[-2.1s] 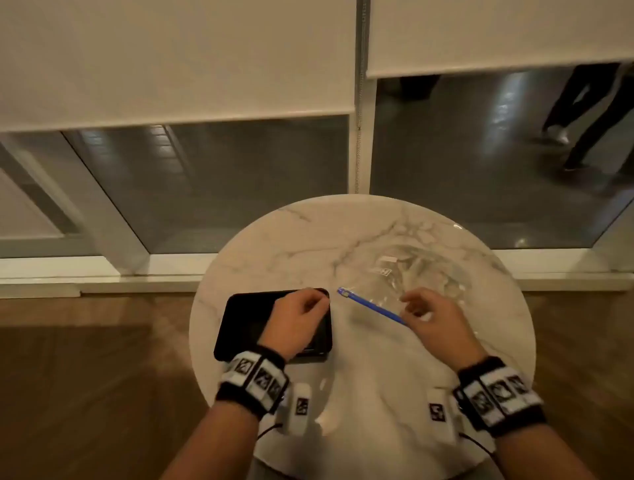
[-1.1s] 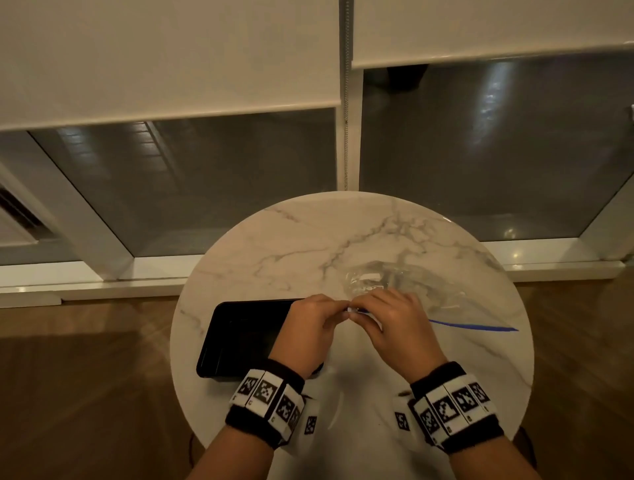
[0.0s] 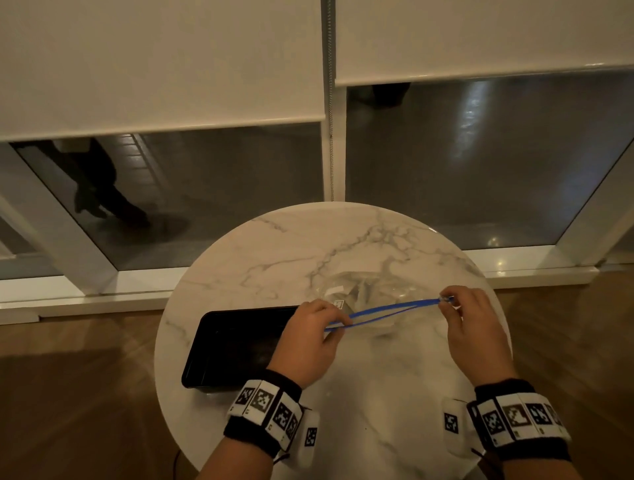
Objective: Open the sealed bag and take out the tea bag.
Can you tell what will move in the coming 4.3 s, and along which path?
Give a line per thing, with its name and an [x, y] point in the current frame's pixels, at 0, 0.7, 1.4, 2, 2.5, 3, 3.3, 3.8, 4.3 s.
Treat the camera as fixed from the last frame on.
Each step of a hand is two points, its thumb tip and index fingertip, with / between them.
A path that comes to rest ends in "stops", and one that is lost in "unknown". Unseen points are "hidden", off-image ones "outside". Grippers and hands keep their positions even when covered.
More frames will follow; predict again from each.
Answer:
clear zip bag with blue seal: [381, 297] [381, 302] [371, 263] [353, 276] [350, 274] [355, 269] [358, 270] [362, 280] [362, 280]
black plastic tray: [248, 348] [248, 348] [248, 348] [248, 348] [248, 348] [248, 348] [248, 348] [246, 346] [268, 341]
bunch of white tea bags: hidden hidden hidden hidden hidden [359, 303] [367, 306] [366, 331] [360, 348]
left hand: [345, 330]/[352, 326] [337, 328]/[360, 283] [353, 328]/[355, 267] [341, 360]/[350, 301] [336, 342]/[341, 290] [336, 321]/[349, 283] [338, 308]/[345, 288] [310, 352]/[307, 340] [324, 357]/[330, 362]
right hand: [446, 302]/[442, 297] [379, 344]/[374, 349] [379, 263]/[378, 269] [359, 287]/[359, 297] [341, 301]/[349, 302] [350, 293]/[354, 293] [364, 305]/[357, 301] [362, 331]/[353, 325] [360, 351]/[349, 346]

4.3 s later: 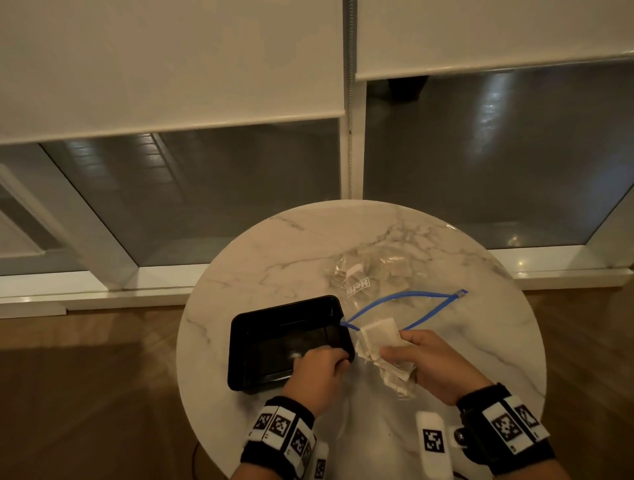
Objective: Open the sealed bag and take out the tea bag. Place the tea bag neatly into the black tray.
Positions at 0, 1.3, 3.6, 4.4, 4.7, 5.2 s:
clear zip bag with blue seal: [384, 280] [384, 280] [423, 290] [428, 287] stops
black plastic tray: [289, 341] [302, 332] stops
bunch of white tea bags: [384, 352] [360, 350] [325, 340] [319, 345] [281, 343] [236, 350]
white tea bag: hidden hidden hidden [320, 320] [312, 291] [276, 310]
left hand: [346, 360]/[352, 365] [343, 312]/[378, 323] [325, 322]/[337, 319] [319, 319]/[335, 321] [272, 318]/[286, 314] [224, 326]/[235, 319]
right hand: [384, 355]/[373, 350] [356, 349]/[344, 335] [491, 318]/[510, 328] [325, 320]/[329, 323] [326, 288]/[328, 287] [274, 301]/[274, 301]

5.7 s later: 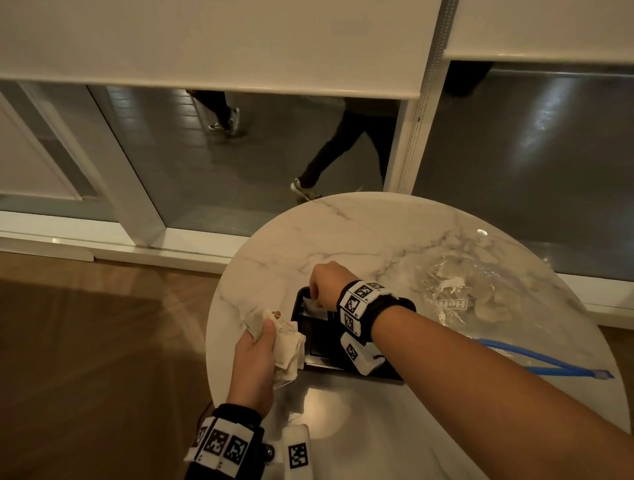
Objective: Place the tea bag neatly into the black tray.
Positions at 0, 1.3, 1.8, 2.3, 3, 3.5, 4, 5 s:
black plastic tray: [342, 336] [363, 348] [363, 356] [363, 356] [363, 356] [363, 356] [363, 356] [357, 353]
bunch of white tea bags: [279, 344] [300, 346] [318, 349] [331, 373] [288, 360] [281, 368] stops
white tea bag: [315, 308] [333, 325] [333, 325] hidden hidden hidden hidden hidden
white tea bag: hidden hidden hidden [314, 332] [324, 305] [324, 327] [323, 323] [329, 324]
left hand: [269, 319]/[285, 317] [291, 319]/[304, 313] [307, 318]/[323, 317] [333, 335]/[344, 329] [279, 332]/[287, 324] [271, 340]/[275, 333] stops
right hand: [316, 301]/[319, 297] [366, 391]/[361, 389] [359, 357]/[353, 358] [313, 309]/[315, 307] [325, 287]/[329, 291] [329, 320]/[324, 320] [328, 319]/[323, 320] [346, 313]/[349, 316]

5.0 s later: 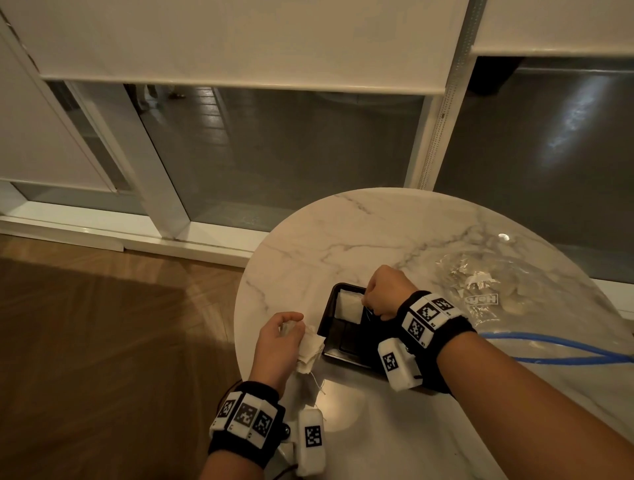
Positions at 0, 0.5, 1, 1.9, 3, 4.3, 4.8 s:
black plastic tray: [378, 338] [385, 335] [391, 333] stops
bunch of white tea bags: [308, 348] [317, 352] [319, 354] [333, 332] [317, 329] [306, 335] [307, 332]
white tea bag: hidden hidden hidden [346, 324] [373, 292] [349, 319] [349, 320]
left hand: [300, 322]/[303, 316] [310, 326]/[313, 319] [313, 328]/[316, 322] [326, 304]/[324, 296] [327, 317]/[312, 303] [318, 323]/[302, 312] [320, 320]/[302, 309]
right hand: [368, 300]/[371, 303] [361, 323]/[370, 320] [365, 329]/[374, 323] [352, 301]/[364, 318] [380, 283]/[378, 284] [353, 318]/[359, 312] [365, 303]/[366, 298]

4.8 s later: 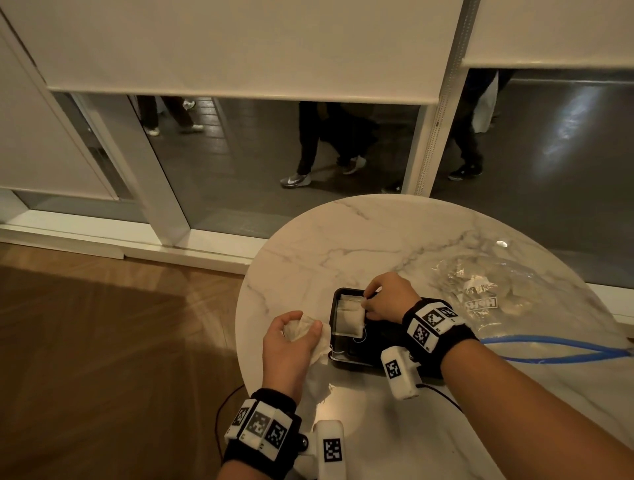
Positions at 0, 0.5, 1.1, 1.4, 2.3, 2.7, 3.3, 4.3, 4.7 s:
bunch of white tea bags: [308, 333] [333, 318] [330, 320] [316, 317] [309, 335] [313, 338] [312, 338] [340, 323] [339, 324]
white tea bag: hidden hidden hidden hidden hidden hidden hidden [363, 329] [370, 318]
left hand: [321, 320]/[303, 310] [332, 299]/[322, 289] [338, 302]/[332, 289] [315, 302]/[309, 290] [304, 319]/[296, 309] [311, 322]/[303, 312] [308, 322]/[300, 312] [351, 310]/[341, 300] [351, 314]/[342, 305]
right hand: [364, 305]/[365, 300] [347, 308]/[350, 315] [358, 326]/[363, 329] [369, 314]/[366, 310] [358, 324]/[356, 322] [354, 324]/[352, 322] [353, 313]/[355, 311] [363, 334]/[372, 319] [375, 319]/[374, 318]

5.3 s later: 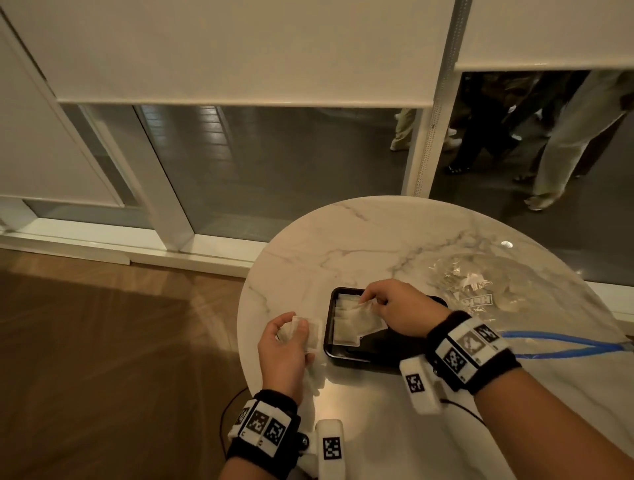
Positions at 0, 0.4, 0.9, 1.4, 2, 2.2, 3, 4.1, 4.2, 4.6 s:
bunch of white tea bags: [301, 334] [302, 335] [307, 339] [306, 340] [310, 338] [310, 338] [311, 339] [313, 320] [311, 321] [303, 330]
white tea bag: [369, 318] [354, 322] [345, 335] [344, 344] [344, 342] [343, 342] [342, 339] hidden hidden [347, 333]
white tea bag: hidden hidden hidden hidden hidden hidden hidden [337, 317] [339, 316] [353, 299]
left hand: [303, 317]/[295, 310] [304, 321]/[298, 314] [307, 327]/[301, 320] [305, 328]/[300, 320] [309, 326]/[303, 320] [309, 326]/[304, 320] [312, 328]/[306, 321] [320, 303]/[323, 298] [317, 305]/[323, 299] [306, 318]/[297, 305]
right hand: [375, 299]/[360, 304] [371, 326]/[346, 322] [351, 332]/[345, 321] [347, 303]/[348, 301] [355, 357]/[361, 347] [354, 354]/[361, 350] [352, 348]/[359, 345] [346, 314]/[352, 314] [348, 310]/[355, 310] [360, 293]/[364, 291]

